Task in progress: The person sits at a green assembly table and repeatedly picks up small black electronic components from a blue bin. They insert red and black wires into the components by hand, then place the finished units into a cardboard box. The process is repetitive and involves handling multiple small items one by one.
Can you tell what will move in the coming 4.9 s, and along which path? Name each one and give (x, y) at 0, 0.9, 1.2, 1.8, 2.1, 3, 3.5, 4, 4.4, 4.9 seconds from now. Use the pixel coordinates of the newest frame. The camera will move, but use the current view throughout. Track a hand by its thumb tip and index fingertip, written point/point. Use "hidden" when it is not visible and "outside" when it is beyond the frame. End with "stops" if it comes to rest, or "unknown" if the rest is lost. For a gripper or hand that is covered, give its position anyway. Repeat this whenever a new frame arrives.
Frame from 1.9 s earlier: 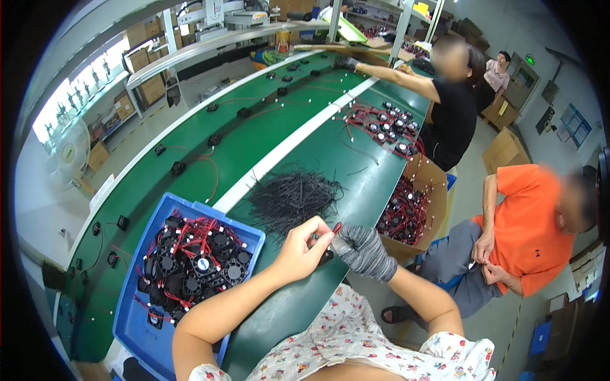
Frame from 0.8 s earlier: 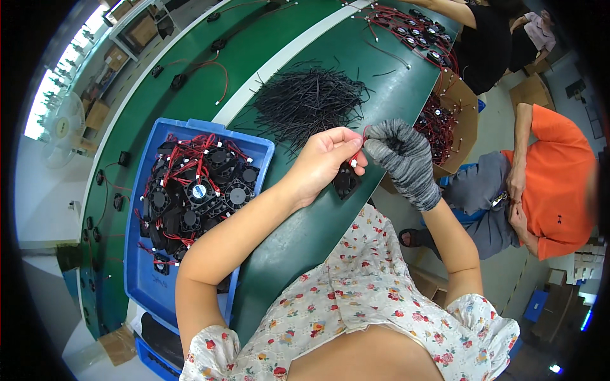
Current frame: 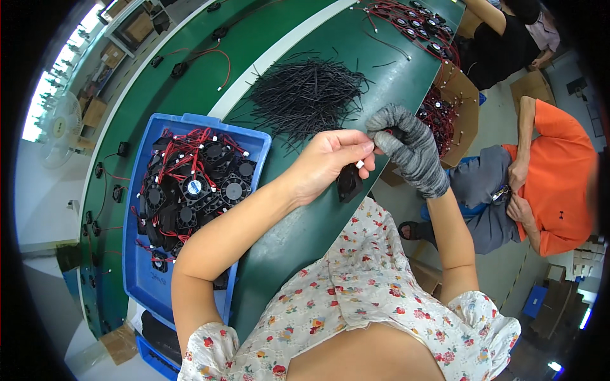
small black fan with red wire: (349, 184) (349, 181) (367, 166) (358, 147) (233, 157) hidden hidden hidden hidden hidden
small black fan with red wire: hidden hidden hidden hidden hidden (397, 35) (400, 75) (377, 140) (353, 140) (360, 153)
left hand: (371, 146)/(379, 153) (365, 144)/(375, 150) (371, 160)/(378, 161) (362, 147)/(367, 135) (234, 162)/(236, 131) (216, 170)/(208, 142) (364, 138)/(321, 65) (374, 131)/(362, 99) (369, 139)/(365, 132) (364, 146)/(373, 131)
right hand: (380, 136)/(373, 124) (373, 128)/(368, 135) (388, 118)/(380, 123) (410, 83)/(420, 76) (414, 70)/(427, 64) outside unknown

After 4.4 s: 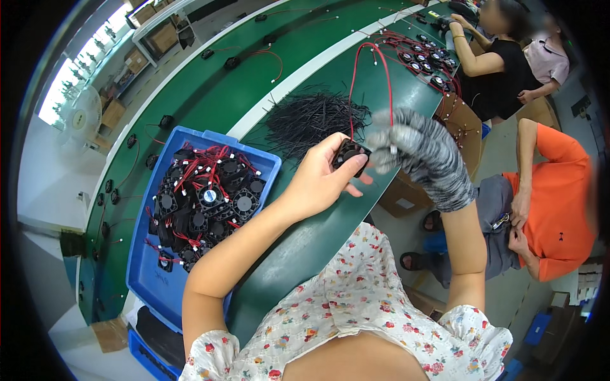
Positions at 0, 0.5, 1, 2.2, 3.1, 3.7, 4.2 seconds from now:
small black fan with red wire: (351, 157) (358, 170) (353, 172) (361, 197) (351, 194) (352, 193) (353, 199)
left hand: (364, 157)/(362, 153) (360, 164)/(369, 152) (361, 166)/(368, 157) (370, 176)/(373, 189) (366, 173)/(377, 186) (362, 174)/(375, 188) (369, 176)/(373, 193)
right hand: (406, 126)/(384, 112) (380, 137)/(371, 130) (367, 142)/(359, 135) (417, 115)/(414, 106) (382, 173)/(371, 157) (382, 183)/(368, 169) (386, 190)/(371, 173)

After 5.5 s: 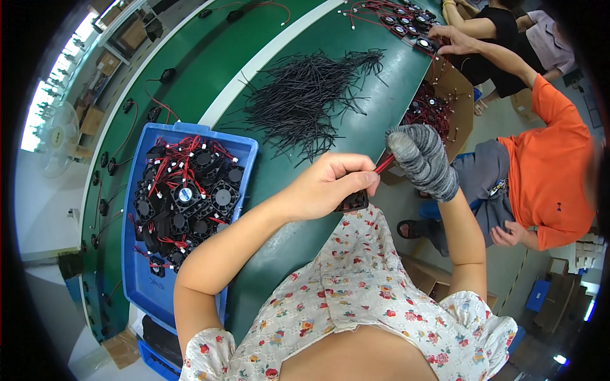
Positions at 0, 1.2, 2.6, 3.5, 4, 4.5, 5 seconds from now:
small black fan with red wire: (354, 200) (326, 158) (340, 184) (323, 180) (326, 175) (334, 173) (325, 157)
left hand: (374, 177)/(372, 194) (325, 121)/(336, 137) (357, 148)/(359, 169) (343, 132)/(351, 155) (341, 127)/(346, 150) (344, 132)/(347, 137) (346, 137)/(352, 128)
right hand: (392, 144)/(380, 142) (349, 102)/(354, 94) (363, 132)/(356, 124) (354, 133)/(349, 132) (362, 143)/(357, 134) (351, 140)/(357, 132) (372, 135)/(352, 160)

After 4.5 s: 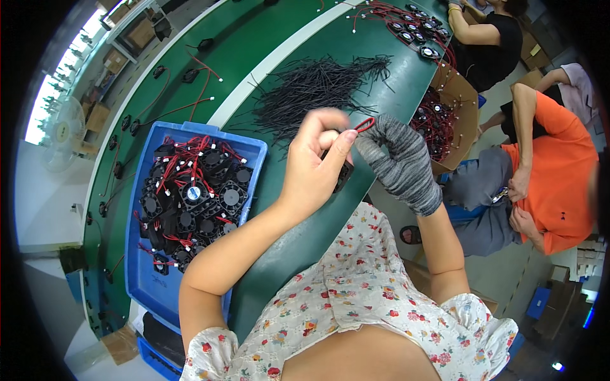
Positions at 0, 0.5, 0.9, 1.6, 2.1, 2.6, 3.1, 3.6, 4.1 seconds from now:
small black fan with red wire: (341, 175) (334, 159) (330, 158) (336, 167) (328, 157) (330, 165) (330, 168) (347, 176) (341, 197)
black twist tie: hidden hidden hidden (358, 136) hidden hidden hidden hidden (363, 163)
left hand: (352, 135)/(355, 140) (354, 140)/(361, 132) (363, 152)/(368, 147) (345, 129)/(350, 130) (360, 151)/(363, 141) (357, 147)/(358, 139) (362, 154)/(367, 145) (362, 155)/(360, 154) (359, 157)/(361, 165)
right hand: (359, 144)/(365, 136) (379, 139)/(360, 163) (373, 154)/(361, 161) (377, 125)/(361, 150) (378, 143)/(368, 161) (374, 149)/(359, 163) (387, 149)/(370, 170) (372, 154)/(364, 162) (373, 172)/(374, 161)

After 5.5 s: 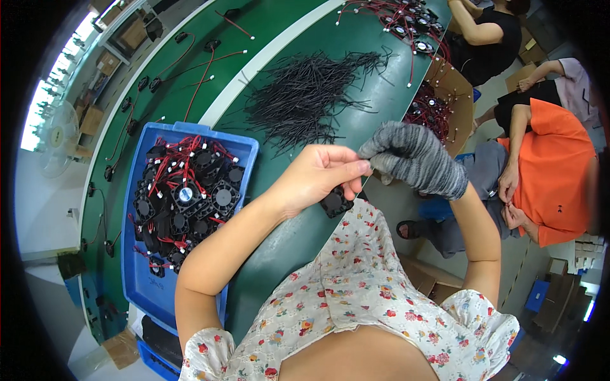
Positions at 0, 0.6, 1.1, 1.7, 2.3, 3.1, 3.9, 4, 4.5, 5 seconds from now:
small black fan with red wire: (335, 202) (301, 196) (148, 196) hidden hidden hidden hidden hidden hidden hidden
small black fan with red wire: hidden hidden hidden (418, 18) (322, 116) (344, 162) (333, 158) (335, 160) (340, 174) (335, 172)
left hand: (365, 164)/(369, 174) (303, 164)/(308, 165) (146, 192)/(138, 185) (243, 128)/(221, 63) (325, 121)/(334, 106) (357, 152)/(369, 144) (340, 132)/(351, 143) (340, 133)/(352, 145) (351, 148)/(358, 160) (346, 148)/(363, 159)
right hand: (379, 161)/(370, 153) (363, 107)/(353, 96) (425, 58)/(429, 53) (426, 29)/(427, 35) (409, 200)/(411, 196) (381, 87)/(382, 84) (355, 106)/(348, 98) (348, 119)/(339, 110) (392, 93)/(371, 90) (373, 141)/(358, 121)

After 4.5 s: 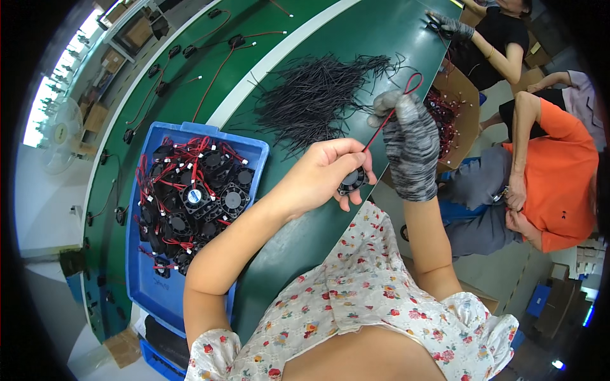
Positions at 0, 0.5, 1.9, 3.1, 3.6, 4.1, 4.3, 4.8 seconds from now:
small black fan with red wire: (352, 180) (347, 178) (349, 187) (357, 180) (333, 155) (332, 149) (336, 156) (341, 162)
left hand: (364, 154)/(371, 167) (359, 154)/(376, 166) (369, 152)/(366, 179) (373, 168)/(368, 183) (338, 121)/(345, 140) (335, 120)/(340, 136) (348, 132)/(345, 146) (354, 145)/(350, 158)
right hand: (406, 101)/(385, 97) (385, 147)/(371, 127) (391, 159)/(370, 139) (388, 137)/(379, 130) (367, 110)/(369, 104) (366, 111)/(364, 109) (355, 128)/(355, 123) (363, 151)/(361, 142)

